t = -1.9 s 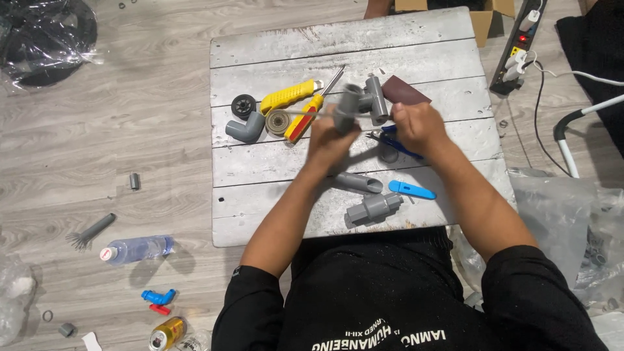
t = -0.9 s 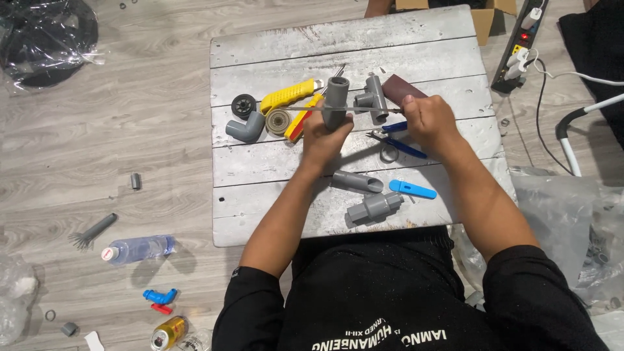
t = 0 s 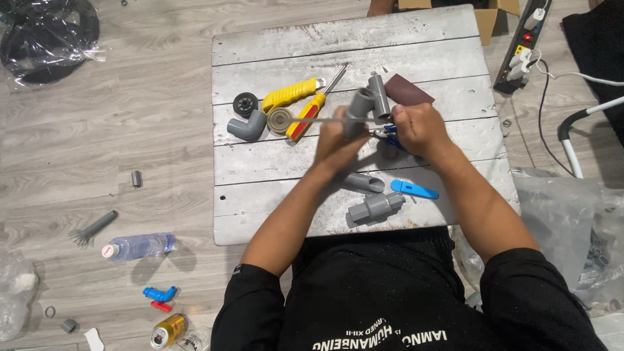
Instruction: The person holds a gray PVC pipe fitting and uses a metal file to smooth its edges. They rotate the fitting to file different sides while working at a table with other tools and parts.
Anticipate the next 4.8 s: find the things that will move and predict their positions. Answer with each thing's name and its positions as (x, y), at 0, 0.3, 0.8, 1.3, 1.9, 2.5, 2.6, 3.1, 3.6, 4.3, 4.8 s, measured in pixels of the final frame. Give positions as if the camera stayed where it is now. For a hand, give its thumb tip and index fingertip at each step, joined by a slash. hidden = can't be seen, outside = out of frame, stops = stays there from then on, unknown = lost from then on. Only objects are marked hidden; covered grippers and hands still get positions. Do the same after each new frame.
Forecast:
gray PVC pipe fitting: (358, 112) (333, 97) (336, 98) (337, 101) (360, 114) (335, 99) (348, 106) (363, 115) (361, 115) (337, 101) (355, 110)
long thin metal file: (336, 121) (346, 103) (347, 104) (344, 108) (334, 124) (339, 106) (336, 115) (329, 128) (330, 125) (344, 108) (338, 120)
left hand: (376, 137)/(365, 124) (356, 122)/(343, 115) (357, 122)/(346, 114) (354, 118)/(341, 110) (373, 136)/(361, 120) (350, 118)/(340, 112) (371, 125)/(360, 123) (377, 134)/(362, 115) (377, 133)/(362, 115) (354, 115)/(341, 104) (372, 128)/(357, 112)
right hand: (397, 106)/(406, 131) (411, 96)/(420, 124) (407, 97)/(418, 123) (413, 96)/(418, 125) (396, 110)/(401, 133) (407, 101)/(413, 121) (397, 108)/(401, 125) (393, 112)/(397, 133) (395, 114)/(399, 132) (414, 97)/(421, 124) (397, 111)/(404, 125)

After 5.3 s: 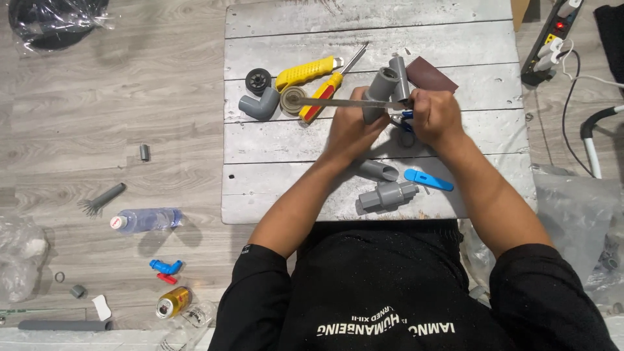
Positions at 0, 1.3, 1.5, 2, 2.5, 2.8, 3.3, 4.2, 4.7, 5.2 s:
gray PVC pipe fitting: (379, 95) (365, 84) (357, 81) (376, 93) (344, 77) (350, 76) (358, 81) (363, 84) stops
long thin metal file: (351, 103) (357, 91) (356, 86) (346, 96) (389, 70) (386, 42) (368, 67) (366, 74) stops
left hand: (392, 116)/(377, 96) (382, 108)/(370, 100) (377, 106)/(363, 99) (394, 116)/(380, 98) (365, 97)/(353, 91) (371, 98)/(360, 93) (379, 102)/(368, 98) (382, 104)/(371, 100) stops
right hand: (420, 94)/(420, 115) (424, 88)/(419, 109) (428, 89)/(424, 111) (416, 96)/(414, 116) (450, 72)/(447, 108) (456, 66)/(443, 104) (440, 76)/(436, 110) stops

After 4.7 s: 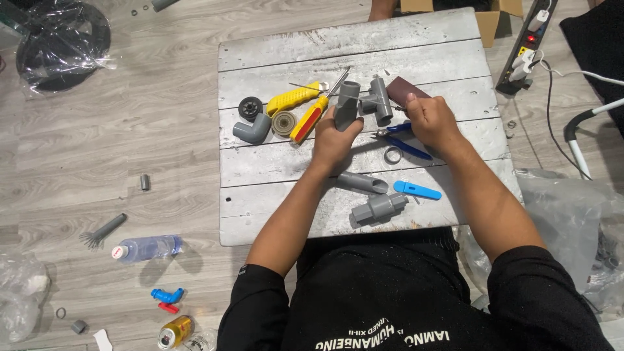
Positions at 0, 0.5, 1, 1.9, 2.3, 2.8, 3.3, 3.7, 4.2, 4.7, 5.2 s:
gray PVC pipe fitting: (347, 104) (346, 105) (343, 106) (304, 109) (312, 100) (324, 101) (334, 104) (334, 103) (333, 106) (330, 106) (326, 106)
long thin metal file: (348, 97) (348, 97) (345, 99) (321, 108) (323, 104) (356, 108) (343, 107) stops
left hand: (368, 122)/(356, 121) (366, 122)/(354, 120) (362, 121)/(352, 115) (324, 125)/(312, 121) (331, 112)/(321, 111) (345, 118)/(335, 114) (351, 119)/(344, 116) (355, 122)/(346, 120) (350, 122)/(340, 119) (346, 122)/(337, 120) (343, 124)/(333, 119)
right hand: (411, 92)/(417, 124) (411, 92)/(417, 125) (406, 99)/(413, 120) (390, 103)/(380, 119) (392, 101)/(390, 123) (410, 101)/(405, 116) (406, 100)/(407, 118) (406, 102)/(408, 122) stops

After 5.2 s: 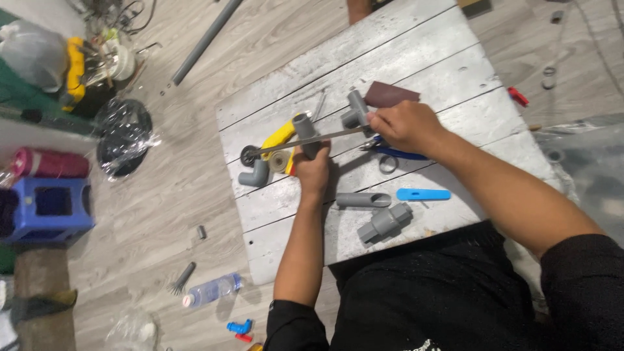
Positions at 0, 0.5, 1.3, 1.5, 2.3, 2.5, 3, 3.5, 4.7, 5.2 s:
long thin metal file: (310, 140) (313, 134) (312, 129) (311, 131) (318, 137) (330, 133) (363, 135) (360, 146) (328, 143) (334, 145)
left hand: (328, 147)/(318, 144) (334, 146)/(324, 141) (328, 134)/(327, 144) (336, 137)/(333, 147) (325, 142)/(320, 144) (317, 142)/(312, 144) (326, 140)/(332, 154) (334, 144)/(320, 149) (322, 143)/(314, 147) (338, 154)/(333, 144)
right hand: (368, 116)/(385, 130) (380, 110)/(388, 123) (374, 107)/(386, 123) (374, 108)/(383, 123) (377, 114)/(382, 125) (384, 114)/(387, 123) (396, 112)/(397, 127) (393, 119)/(395, 134) (374, 117)/(388, 128) (371, 122)/(384, 137)

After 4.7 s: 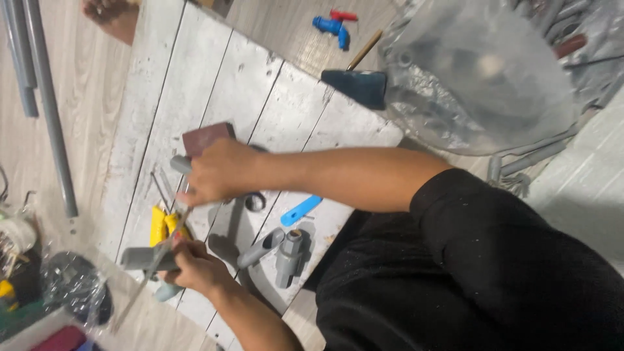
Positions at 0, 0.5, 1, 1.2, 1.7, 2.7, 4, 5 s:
gray PVC pipe fitting: (150, 258) (159, 246) (158, 251) (153, 251) (142, 251) (170, 245) (163, 250) (171, 247)
long thin metal file: (151, 269) (157, 267) (143, 280) (130, 295) (126, 281) (176, 278) (166, 274) (169, 273)
left hand: (174, 239)/(171, 247) (197, 236)/(183, 234) (186, 239)/(173, 246) (182, 236)/(179, 240) (175, 241)/(167, 242) (193, 232)/(183, 226) (194, 239)/(189, 242) (207, 240)/(187, 234)
right hand: (180, 201)/(215, 183) (176, 213)/(215, 199) (177, 207)/(208, 194) (156, 216)/(206, 203) (157, 207)/(206, 195) (178, 220)/(221, 207) (181, 212)/(209, 204) (181, 217)/(224, 204)

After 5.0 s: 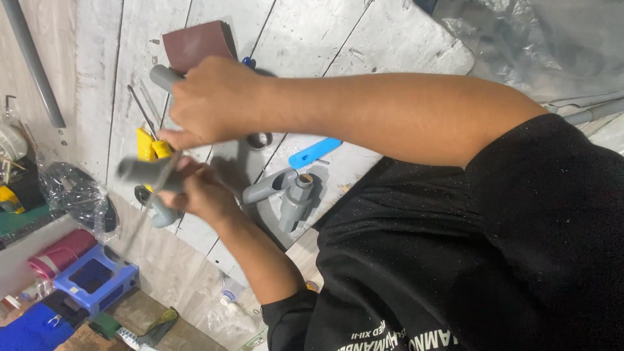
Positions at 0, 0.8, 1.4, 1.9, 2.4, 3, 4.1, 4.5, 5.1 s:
gray PVC pipe fitting: (151, 175) (142, 189) (179, 170) (160, 166) (135, 189) (138, 184) (141, 160) (131, 163) (107, 196)
long thin metal file: (146, 209) (140, 203) (169, 236) (183, 167) (158, 180) (158, 182) (160, 147) (148, 156) (115, 153)
left hand: (196, 169)/(171, 160) (175, 173)/(164, 184) (205, 167)/(168, 161) (188, 180)/(158, 156) (164, 206)/(143, 176) (165, 194)/(147, 174) (171, 173)/(162, 149) (160, 176)/(136, 148) (131, 204)/(140, 184)
right hand: (157, 140)/(214, 128) (161, 123)/(215, 112) (181, 144)/(225, 135) (203, 102)/(244, 103) (169, 123)/(219, 123) (152, 123)/(199, 116) (167, 88)/(214, 81) (154, 99)/(202, 91) (161, 119)/(174, 102)

